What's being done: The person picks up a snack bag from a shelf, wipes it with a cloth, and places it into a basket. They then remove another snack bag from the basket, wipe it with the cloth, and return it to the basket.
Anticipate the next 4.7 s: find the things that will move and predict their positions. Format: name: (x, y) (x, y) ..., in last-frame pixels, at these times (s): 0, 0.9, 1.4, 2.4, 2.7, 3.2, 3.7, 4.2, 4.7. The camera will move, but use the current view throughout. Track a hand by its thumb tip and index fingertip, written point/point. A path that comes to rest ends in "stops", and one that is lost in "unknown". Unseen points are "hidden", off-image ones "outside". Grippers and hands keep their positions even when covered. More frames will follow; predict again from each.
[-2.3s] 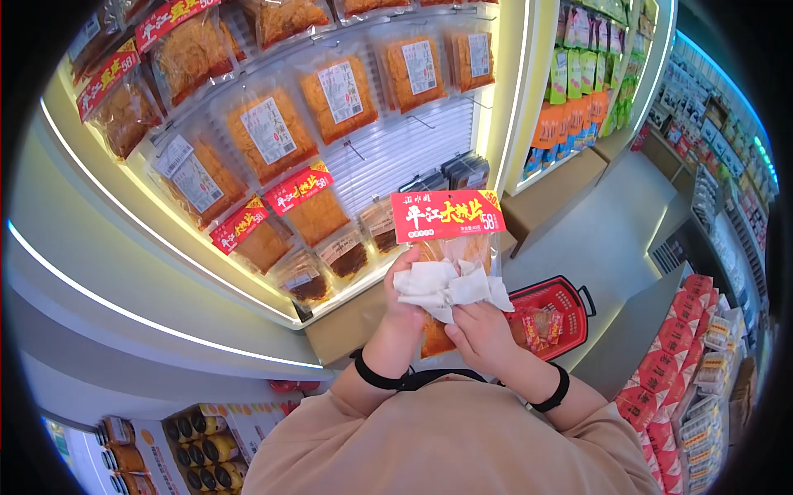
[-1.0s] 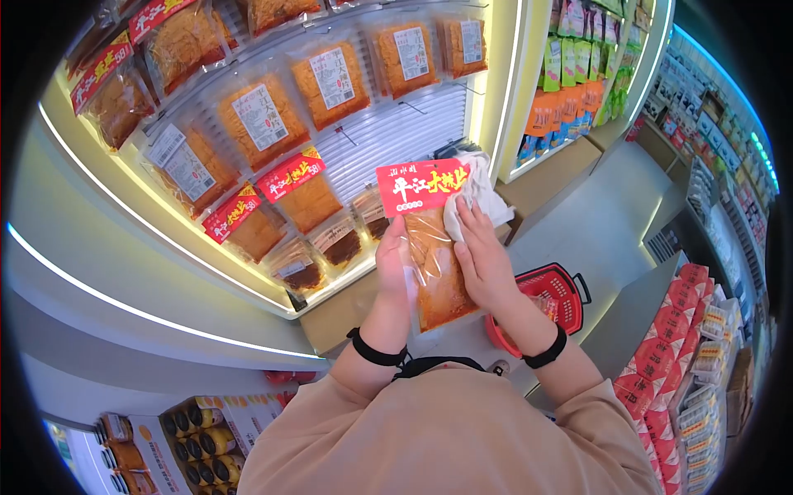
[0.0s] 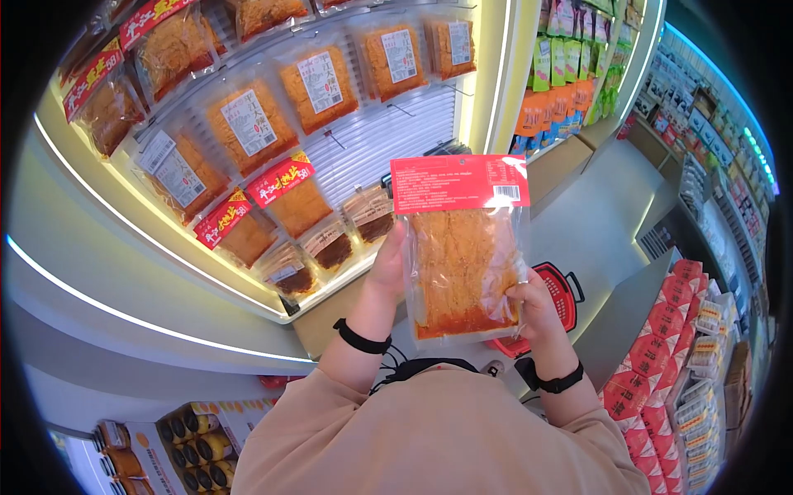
white wiping cloth: (515, 270) (463, 188) (494, 263) (476, 307) (511, 274) (501, 262) (481, 240) (486, 195) (465, 256)
orange snack bag with red header: (461, 247) (450, 251) (395, 223) (419, 191) (455, 185) (437, 175) (428, 148) (443, 135) (361, 178)
left hand: (392, 221)/(430, 206) (409, 225)/(435, 201) (345, 210)/(374, 184) (360, 187)/(380, 159) (394, 184)/(422, 157) (380, 181)/(401, 155) (369, 150)/(385, 124) (412, 140)/(415, 142) (347, 182)/(343, 177)
right hand: (510, 293)/(495, 262) (437, 234)/(429, 197) (515, 252)/(504, 224) (489, 281)/(476, 284) (526, 227)/(500, 237) (500, 232)/(490, 227) (481, 211)/(476, 208) (473, 187)/(470, 167) (463, 252)/(460, 238)

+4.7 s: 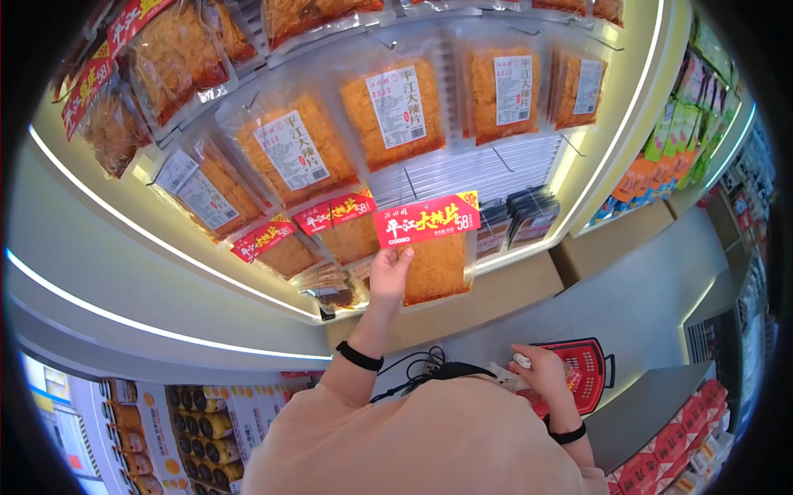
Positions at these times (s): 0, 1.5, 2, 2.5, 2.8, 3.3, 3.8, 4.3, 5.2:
white wiping cloth: (513, 369) (532, 375) (566, 425) (580, 456) (568, 457) (605, 436) (630, 367) (587, 343) (548, 350)
orange snack bag with red header: (428, 247) (409, 193) stops
orange snack bag with red header: hidden hidden (532, 381) (532, 381) (532, 382) (548, 385) (588, 340) (536, 365) (527, 318)
left hand: (410, 250)/(407, 238) (424, 202)/(417, 193) (537, 355)/(533, 355) (563, 385)/(560, 384) (553, 382)/(554, 380) (571, 383)/(570, 378) (591, 384)/(599, 368) (519, 372)/(541, 367) (486, 363)/(513, 331)
right hand: (513, 364)/(517, 347) (530, 371)/(538, 362) (583, 434)/(578, 426) (584, 458)/(581, 456) (570, 461)/(567, 459) (605, 439)/(604, 435) (609, 388)/(617, 363) (603, 349)/(590, 329) (496, 390)/(511, 343)

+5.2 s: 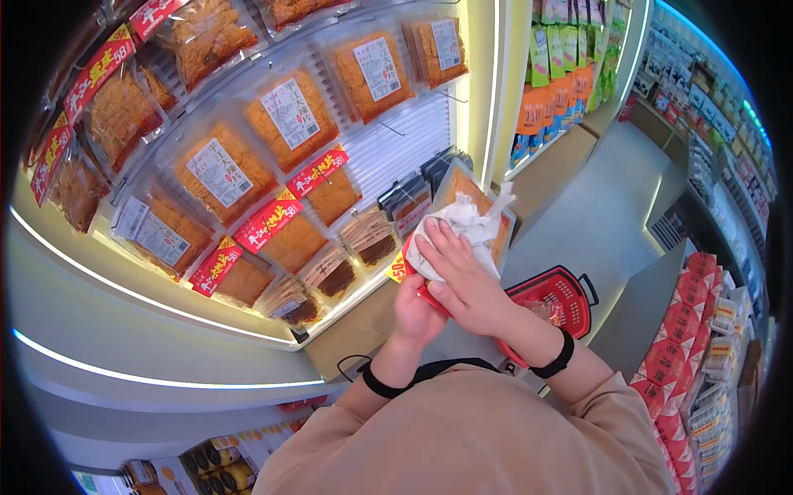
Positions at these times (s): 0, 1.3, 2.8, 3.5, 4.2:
white wiping cloth: (461, 230) (512, 281) (417, 202) (430, 249) (426, 200)
orange snack bag with red header: (454, 238) (433, 269) (443, 273) (411, 252) (424, 260)
left hand: (418, 270)/(434, 239) (350, 258)/(407, 232) (389, 247)/(427, 222) (349, 229)/(391, 202) (374, 255)/(405, 226)
right hand: (433, 284)/(425, 238) (497, 274)/(499, 255) (437, 218)/(425, 199) (441, 251)/(431, 229) (438, 205)/(419, 184)

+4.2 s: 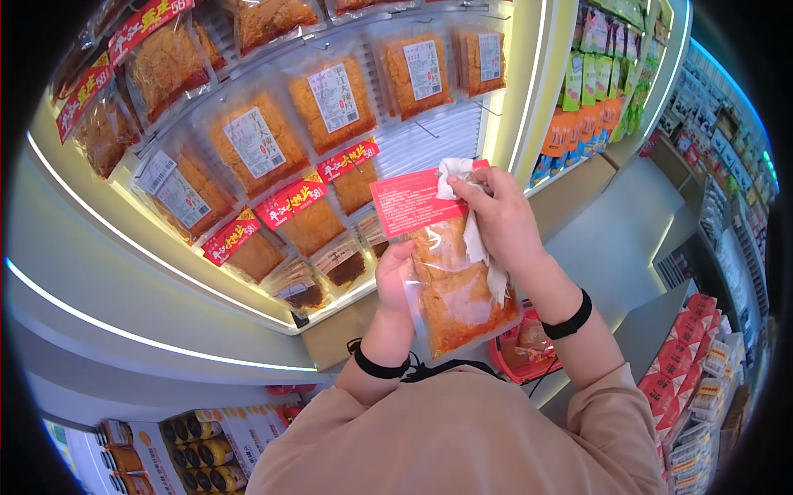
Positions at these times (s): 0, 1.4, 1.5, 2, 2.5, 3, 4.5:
white wiping cloth: (463, 198) (414, 198) (429, 230) (493, 295) (513, 290) (525, 315) hidden
orange snack bag with red header: (446, 257) (405, 262) (388, 255) (411, 253) (495, 194) (384, 213) (359, 178)
left hand: (406, 243)/(439, 220) (357, 255)/(386, 225) (341, 255)/(370, 223) (375, 232)/(397, 209) (466, 217)/(440, 199) (371, 231)/(366, 220) (376, 197)/(376, 204)
right hand: (474, 204)/(460, 182) (430, 223)/(413, 192) (434, 253)/(424, 221) (490, 308)/(491, 288) (514, 250)/(505, 238) (518, 318)/(520, 315) (513, 358)/(518, 357)

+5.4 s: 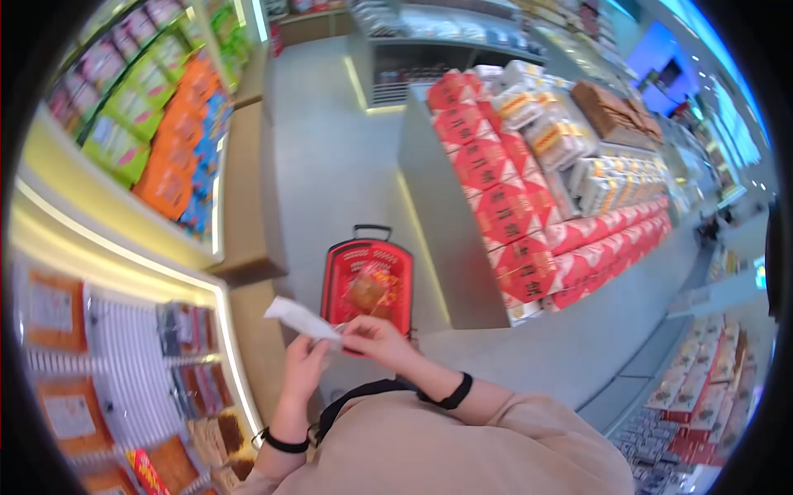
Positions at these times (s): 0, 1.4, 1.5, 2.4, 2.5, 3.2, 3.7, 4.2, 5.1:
white wiping cloth: (304, 319) (341, 245) (328, 257) (323, 204) (336, 208) (287, 221) (344, 225) (327, 243) (337, 232)
left hand: (328, 341)/(333, 330) (313, 215)/(326, 208) (292, 215)/(308, 206) (296, 244)/(296, 210) (290, 238)/(290, 211) (217, 142)/(231, 140) (269, 215)/(312, 200) (298, 239)/(326, 219) (289, 247)/(281, 234)
right hand: (346, 339)/(342, 336) (389, 173)/(336, 207) (362, 204)/(323, 241) (351, 214)/(362, 207) (360, 215)/(374, 209) (345, 223)/(309, 209) (361, 188)/(350, 189) (358, 206)/(349, 209) (375, 202)/(365, 210)

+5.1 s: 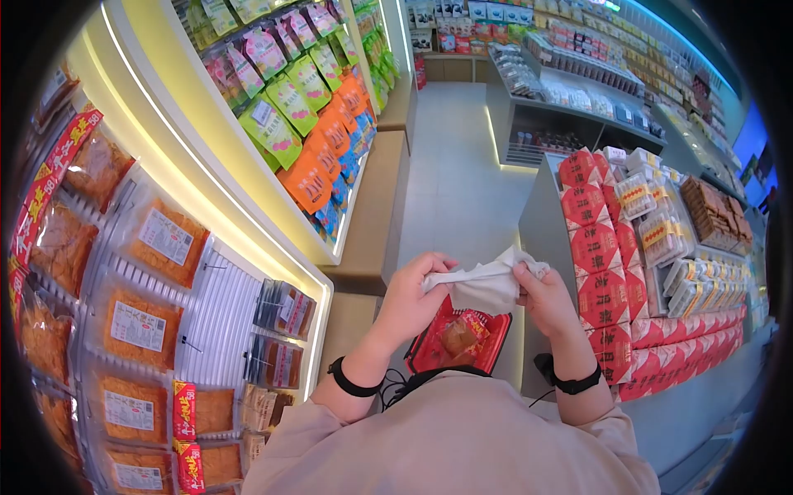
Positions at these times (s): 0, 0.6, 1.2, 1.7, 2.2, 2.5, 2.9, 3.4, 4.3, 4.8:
white wiping cloth: (486, 282) (518, 273) (527, 328) (521, 335) (477, 260) (382, 341) (289, 443) outside outside (257, 491)
orange snack bag with red header: (461, 335) (461, 335) (461, 335) (467, 337) (461, 320) (406, 389) (337, 469) outside outside outside
left hand: (447, 282)/(444, 270) (517, 254)/(514, 255) (459, 324)/(453, 319) (461, 338)/(456, 335) (466, 309)/(455, 291) (392, 395)/(384, 369) (298, 480)/(301, 451) outside/(265, 487) outside outside/(236, 493)
right hand: (520, 268)/(508, 271) (555, 279)/(522, 264) (538, 327)/(528, 325) (530, 333)/(524, 333) (475, 286)/(468, 271) (385, 370)/(369, 351) (299, 465)/(286, 444) outside outside outside/(237, 466)

